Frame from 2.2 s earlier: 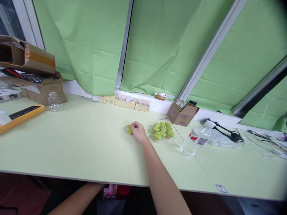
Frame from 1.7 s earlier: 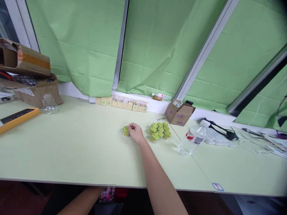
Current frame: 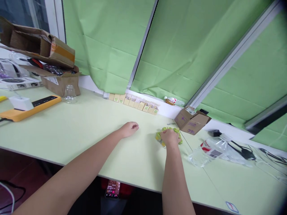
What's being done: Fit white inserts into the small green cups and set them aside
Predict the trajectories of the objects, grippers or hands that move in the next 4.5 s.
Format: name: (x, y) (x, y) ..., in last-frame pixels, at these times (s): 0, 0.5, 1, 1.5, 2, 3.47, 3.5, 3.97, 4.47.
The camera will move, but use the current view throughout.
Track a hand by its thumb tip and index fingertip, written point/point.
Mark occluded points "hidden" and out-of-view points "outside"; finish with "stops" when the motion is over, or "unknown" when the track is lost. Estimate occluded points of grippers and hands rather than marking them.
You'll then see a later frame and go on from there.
small green cup: hidden hidden hidden (143, 134) (140, 132) (140, 127) stops
left hand: (139, 127)/(139, 129) (139, 132)/(142, 128) (102, 111)/(102, 108) (119, 117)/(117, 113) (135, 127)/(137, 121) (142, 133)/(144, 125) stops
right hand: (163, 134)/(163, 134) (140, 128)/(137, 128) (166, 136)/(166, 133) (144, 129)/(145, 127) (141, 129)/(141, 130) (141, 127)/(140, 128) stops

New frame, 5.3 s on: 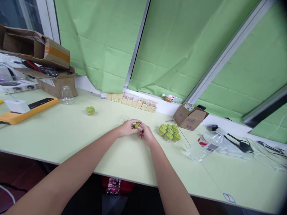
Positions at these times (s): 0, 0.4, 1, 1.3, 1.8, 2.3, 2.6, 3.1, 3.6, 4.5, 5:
small green cup: (137, 125) (134, 121) (138, 120) (140, 120) (142, 123) (142, 122) (140, 121) (134, 119) (134, 121) (134, 121) (137, 121)
left hand: (142, 130)/(143, 123) (138, 125)/(137, 119) (140, 124)/(141, 116) (141, 125)/(144, 117) (142, 128)/(147, 119) (143, 127)/(146, 119) (142, 126)/(144, 118) (137, 123)/(136, 116) (137, 125)/(137, 119) (136, 126)/(136, 119) (139, 127)/(140, 118)
right hand: (140, 125)/(138, 127) (143, 124)/(142, 126) (141, 123)/(140, 124) (142, 122)/(141, 122) (141, 122)/(140, 122) (142, 122)/(139, 122) (142, 122)/(140, 123) (146, 121)/(147, 122) (146, 122)/(149, 122) (147, 121)/(146, 122) (141, 123)/(141, 123)

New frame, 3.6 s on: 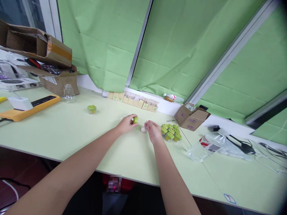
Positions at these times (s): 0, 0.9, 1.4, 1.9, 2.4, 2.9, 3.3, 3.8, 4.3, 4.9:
small green cup: (135, 120) (135, 120) (139, 121) (140, 123) (140, 124) (140, 124) (140, 124) (139, 123) (139, 124) (143, 121)
left hand: (138, 124)/(138, 118) (137, 125)/(137, 119) (140, 126)/(141, 117) (139, 127)/(144, 121) (139, 127)/(144, 121) (139, 126)/(144, 122) (138, 127)/(145, 122) (138, 126)/(144, 122) (139, 127)/(144, 121) (144, 126)/(146, 117)
right hand: (147, 121)/(150, 121) (148, 120)/(148, 121) (142, 122)/(142, 122) (142, 124)/(140, 122) (141, 124)/(140, 123) (141, 124)/(139, 122) (141, 124)/(140, 123) (141, 122)/(140, 122) (140, 123)/(140, 123) (144, 122)/(143, 121)

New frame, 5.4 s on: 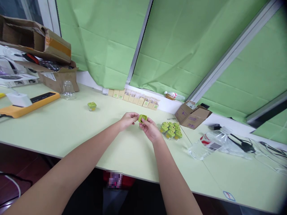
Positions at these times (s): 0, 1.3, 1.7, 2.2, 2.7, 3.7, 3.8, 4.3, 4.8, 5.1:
small green cup: (142, 118) (134, 112) (136, 114) (137, 115) stops
small white insert: hidden (140, 128) (142, 124) (145, 121) (142, 118) stops
left hand: (142, 118)/(141, 118) (134, 110)/(134, 111) (135, 111)/(135, 112) (137, 113)/(137, 114) (138, 113)/(138, 114) (138, 113)/(138, 115) (138, 114)/(138, 115) stops
right hand: (142, 119)/(142, 118) (142, 128)/(142, 126) (143, 125)/(142, 121) (145, 120)/(146, 118) (143, 118)/(143, 115) stops

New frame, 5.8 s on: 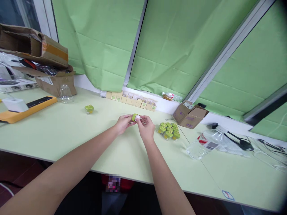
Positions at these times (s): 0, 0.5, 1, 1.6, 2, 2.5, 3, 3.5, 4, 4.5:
small green cup: (134, 117) (134, 117) (134, 117) (133, 116) (133, 115) (132, 117) (133, 126) (141, 125) (139, 119) (141, 118)
small white insert: (138, 118) (137, 118) (138, 118) (136, 118) (136, 116) (135, 118) (136, 128) (138, 126) (136, 120) (137, 119)
left hand: (136, 116)/(136, 116) (136, 117)/(136, 116) (136, 117)/(136, 117) (134, 118)/(137, 116) (134, 116)/(136, 115) (133, 117)/(136, 116) (136, 121)/(135, 123) (139, 122)/(138, 120) (138, 119)/(138, 119) (137, 117)/(138, 117)
right hand: (138, 118)/(140, 117) (138, 118)/(139, 117) (138, 118)/(140, 117) (138, 118)/(139, 117) (140, 118)/(140, 118) (138, 121)/(137, 120) (135, 122)/(135, 122) (139, 121)/(139, 121) (141, 117)/(141, 118) (142, 116)/(142, 118)

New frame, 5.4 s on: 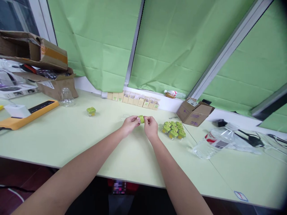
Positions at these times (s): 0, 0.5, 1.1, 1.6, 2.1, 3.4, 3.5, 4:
left hand: (142, 119)/(141, 118) (143, 121)/(140, 119) (141, 122)/(139, 122) (142, 124)/(139, 123) (143, 123)/(139, 121) (143, 123)/(141, 119) (138, 122)/(138, 115) (138, 128)/(139, 121)

